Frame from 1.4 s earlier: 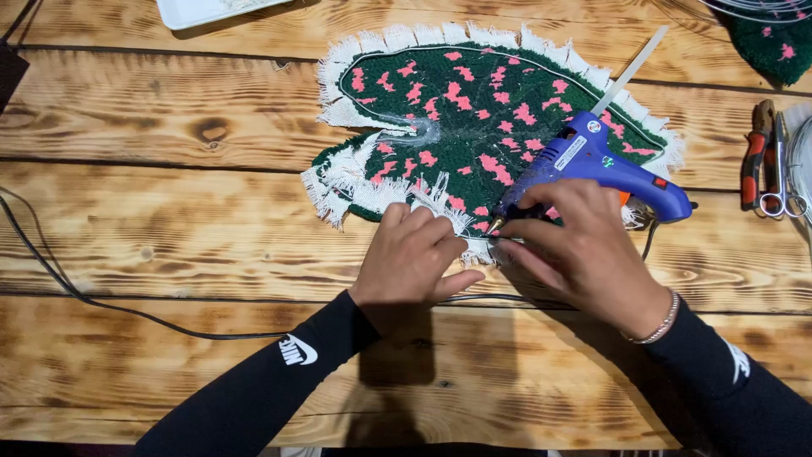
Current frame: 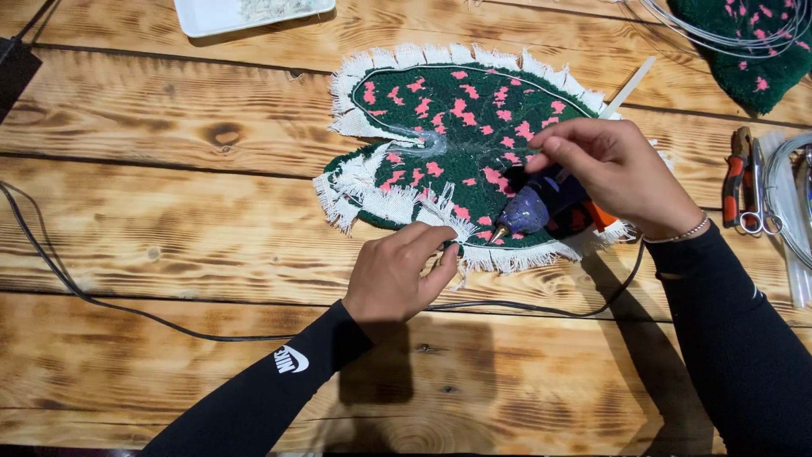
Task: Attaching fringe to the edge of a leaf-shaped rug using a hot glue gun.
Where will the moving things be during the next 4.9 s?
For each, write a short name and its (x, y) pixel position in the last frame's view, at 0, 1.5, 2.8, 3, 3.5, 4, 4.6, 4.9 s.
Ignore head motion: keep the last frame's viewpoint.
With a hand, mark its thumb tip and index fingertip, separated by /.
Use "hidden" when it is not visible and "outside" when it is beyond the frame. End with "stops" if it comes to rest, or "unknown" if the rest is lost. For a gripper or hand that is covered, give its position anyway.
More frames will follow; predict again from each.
blue hot glue gun: (558, 190) (563, 163) (570, 162) (588, 163) (599, 176) (618, 173) (616, 189) (604, 189)
left hand: (455, 251)/(452, 238) (459, 259)/(442, 257) (449, 264)/(448, 256) (465, 270)/(455, 263) (558, 168)/(532, 137) (589, 186)/(578, 174) (554, 136)/(540, 136) (450, 179)/(447, 171)
right hand: (549, 145)/(531, 147) (591, 170)/(627, 159) (598, 177)/(651, 163) (625, 171)/(652, 165) (624, 186)/(651, 171) (630, 194)/(623, 203) (627, 217)/(603, 220) (615, 221)/(604, 224)

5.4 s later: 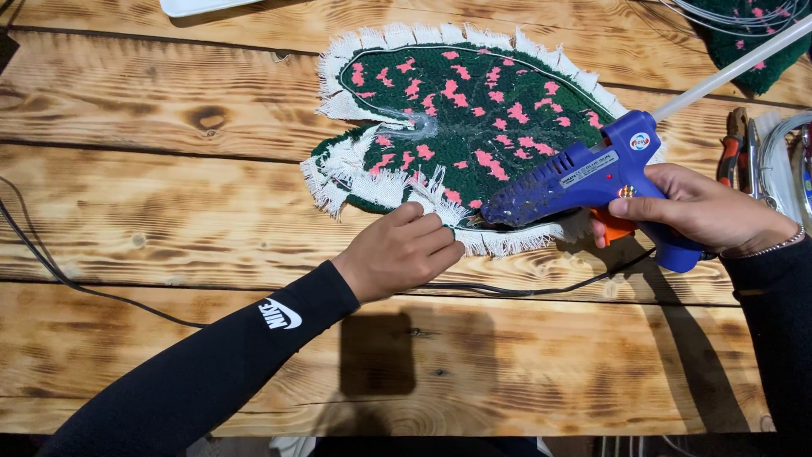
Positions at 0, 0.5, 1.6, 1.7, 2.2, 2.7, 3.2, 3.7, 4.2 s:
blue hot glue gun: (595, 178) (594, 173) (605, 174) (607, 173) (612, 158) (589, 159) (579, 121) stops
left hand: (442, 252)/(447, 249) (453, 255)/(463, 242) (454, 251)/(462, 236) (454, 252)/(462, 238) (455, 249)/(461, 237) (450, 246)/(460, 237) (464, 215)/(464, 213) (468, 217)/(454, 216) (450, 202)/(438, 195)
right hand: (604, 206)/(601, 214) (602, 204)/(617, 216) (622, 205)/(610, 212) (627, 204)/(611, 210) (631, 183)/(615, 192) (616, 185)/(606, 185) (518, 222)/(513, 179) (468, 220)/(471, 184) (462, 222)/(460, 192)

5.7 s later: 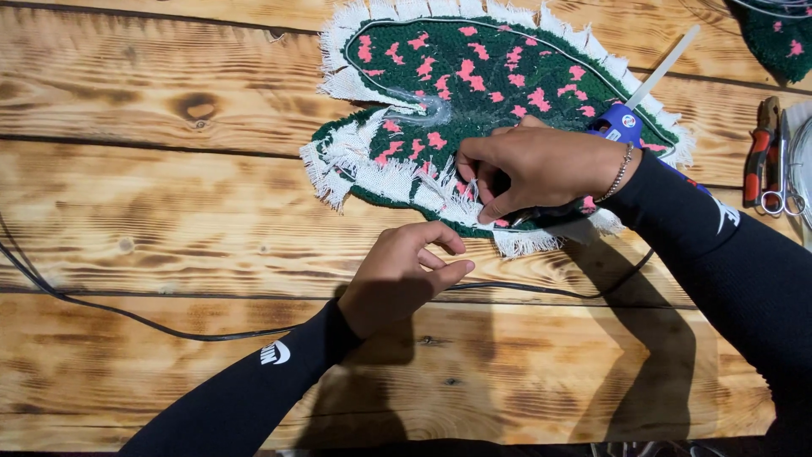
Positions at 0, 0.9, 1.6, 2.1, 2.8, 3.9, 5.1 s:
left hand: (471, 268)/(458, 256) (472, 268)/(459, 258) (476, 269)/(464, 259) (481, 255)/(471, 257) (464, 244)/(463, 225) (458, 256)/(468, 229) (473, 251)/(469, 239)
right hand: (481, 225)/(473, 184) (482, 233)/(471, 188) (494, 224)/(480, 196) (483, 221)/(491, 206) (494, 223)/(490, 206) (490, 225)/(497, 198) (552, 102)/(560, 127)

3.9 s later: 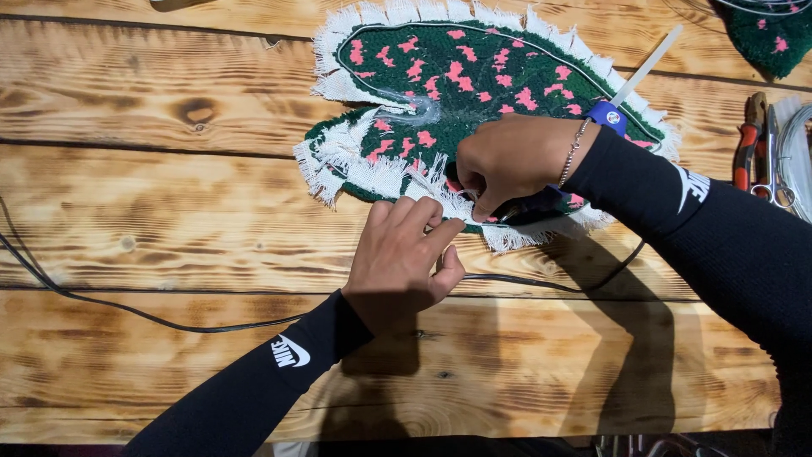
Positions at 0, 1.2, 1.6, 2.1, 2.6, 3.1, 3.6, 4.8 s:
blue hot glue gun: (601, 124) (601, 124) (601, 124) (601, 124) (601, 124) (601, 124) (562, 207) (580, 152)
green and pink leaf-shaped rug with white fringe: (472, 114) (472, 114) (472, 114) (472, 114) (465, 112) (512, 126) (487, 120) (487, 120)
left hand: (448, 252)/(458, 225) (463, 246)/(459, 235) (473, 244)/(466, 239) (441, 209)/(437, 195) (428, 148)/(425, 124) (438, 129)/(441, 91) (432, 215)/(423, 222) (481, 268)/(485, 260)
right hand: (481, 222)/(487, 195) (536, 99)/(545, 123) (508, 136)/(501, 140) (545, 67)/(540, 76) (619, 137)/(621, 147) (629, 213)/(652, 233) (580, 254)/(585, 241) (602, 180)/(572, 174)

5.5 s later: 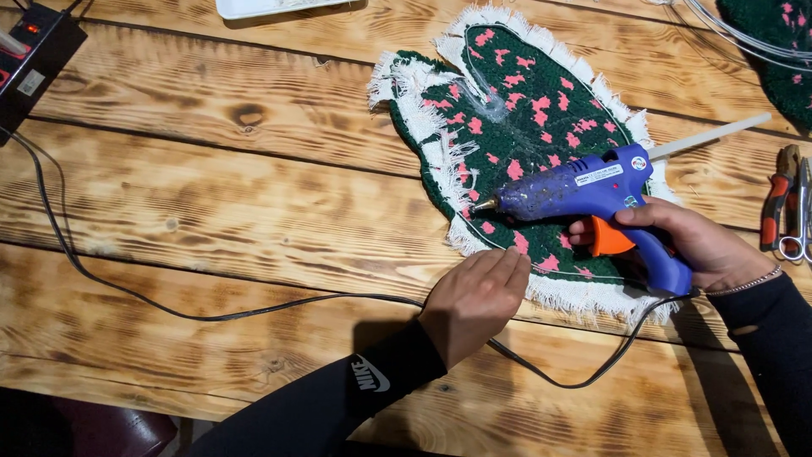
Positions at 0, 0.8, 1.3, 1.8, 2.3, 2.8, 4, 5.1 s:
blue hot glue gun: (596, 187) (580, 186) (572, 190) (569, 187) (571, 192) (567, 199) (568, 197) (561, 199)
left hand: (506, 280)/(518, 255) (544, 329)/(516, 260) (544, 328)/(515, 259) (543, 328)/(522, 262) (544, 329)/(517, 261) (541, 327)/(515, 260) (540, 329)/(513, 258) (545, 335)/(510, 259)
right hand: (618, 215)/(583, 216) (603, 217)/(581, 209) (597, 219)/(578, 217) (598, 216)/(580, 212) (597, 219)/(589, 214) (596, 224)/(591, 217) (601, 225)/(596, 221) (597, 229)/(599, 232)

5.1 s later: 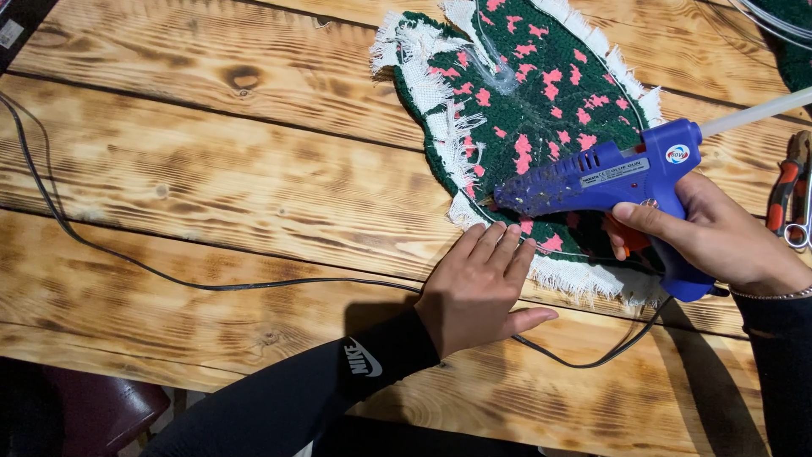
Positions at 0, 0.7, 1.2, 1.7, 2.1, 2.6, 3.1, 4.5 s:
blue hot glue gun: (615, 180) (613, 182) (619, 177) (617, 180) (618, 177) (615, 182) (605, 187) (639, 182)
left hand: (554, 319)/(521, 240) (559, 329)/(522, 234) (556, 329)/(522, 236) (557, 328)/(520, 234) (556, 327)/(522, 234) (557, 328)/(522, 234) (555, 328)/(520, 235) (559, 338)/(513, 241)
right hand: (616, 212)/(616, 215) (616, 217)/(619, 222) (626, 210)/(620, 196) (618, 210)/(613, 201) (627, 209)/(616, 192) (617, 213)/(612, 201) (607, 219)/(608, 213) (651, 210)/(632, 205)

